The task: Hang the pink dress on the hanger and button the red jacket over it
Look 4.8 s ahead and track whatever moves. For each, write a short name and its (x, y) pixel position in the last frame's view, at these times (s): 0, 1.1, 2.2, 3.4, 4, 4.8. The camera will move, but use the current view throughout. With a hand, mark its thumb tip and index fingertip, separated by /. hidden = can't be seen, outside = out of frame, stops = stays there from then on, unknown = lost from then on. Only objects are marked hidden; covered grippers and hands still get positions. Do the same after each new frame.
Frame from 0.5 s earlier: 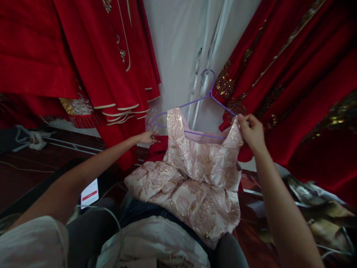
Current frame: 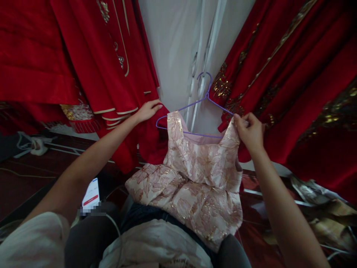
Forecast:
pink brocade dress: (194, 184) (190, 181) (191, 183) (195, 193) stops
red jacket with flower clasps: (155, 136) (165, 130) (194, 124) (199, 132) (198, 134) (196, 135)
left hand: (162, 107)/(163, 109) (182, 120)/(180, 121) (182, 124)/(180, 124) (197, 138)/(197, 133) (196, 135)/(195, 133) (200, 136)/(198, 136)

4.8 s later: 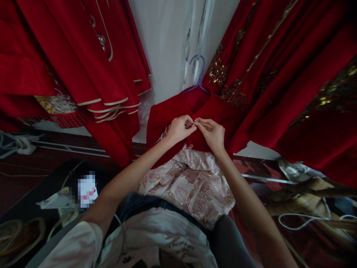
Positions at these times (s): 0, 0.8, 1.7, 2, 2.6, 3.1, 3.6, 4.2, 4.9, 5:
red jacket with flower clasps: (191, 124) (192, 125) (191, 124) (192, 129) (192, 132) stops
left hand: (195, 126)/(193, 125) (194, 127)/(197, 126) (183, 149)/(185, 141) (190, 141)/(194, 140) (189, 139)/(191, 138) (170, 132)/(165, 129) (167, 127)/(167, 129) (169, 130)/(168, 128) (164, 161)/(158, 148) (161, 163)/(158, 153)
right hand: (197, 123)/(198, 120) (194, 133)/(197, 117) (217, 139)/(216, 139) (204, 142)/(198, 142) (191, 144)/(192, 138) (196, 142)/(195, 138) (175, 135)/(174, 131) (172, 128)/(170, 126) (187, 147)/(186, 146) (183, 152)/(185, 148)

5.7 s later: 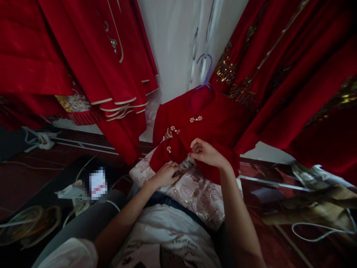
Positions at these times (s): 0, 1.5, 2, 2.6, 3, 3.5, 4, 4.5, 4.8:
left hand: (181, 176)/(184, 174) (173, 152)/(173, 149) (171, 152)/(171, 152) (169, 152)/(171, 146) (173, 153)/(174, 151) (176, 153)/(176, 152) (178, 151)/(175, 149) (176, 132)/(176, 130) (177, 131)/(176, 129)
right hand: (189, 155)/(192, 149) (178, 149)/(176, 148) (175, 151)/(173, 150) (192, 144)/(190, 142) (205, 142)/(202, 139) (208, 141)/(205, 138) stops

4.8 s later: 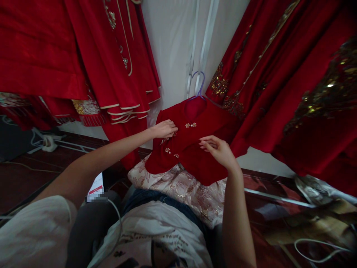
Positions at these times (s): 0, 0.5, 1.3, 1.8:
left hand: (174, 134)/(174, 133) (186, 123)/(188, 121) (194, 127)/(192, 125) (195, 126)/(192, 124)

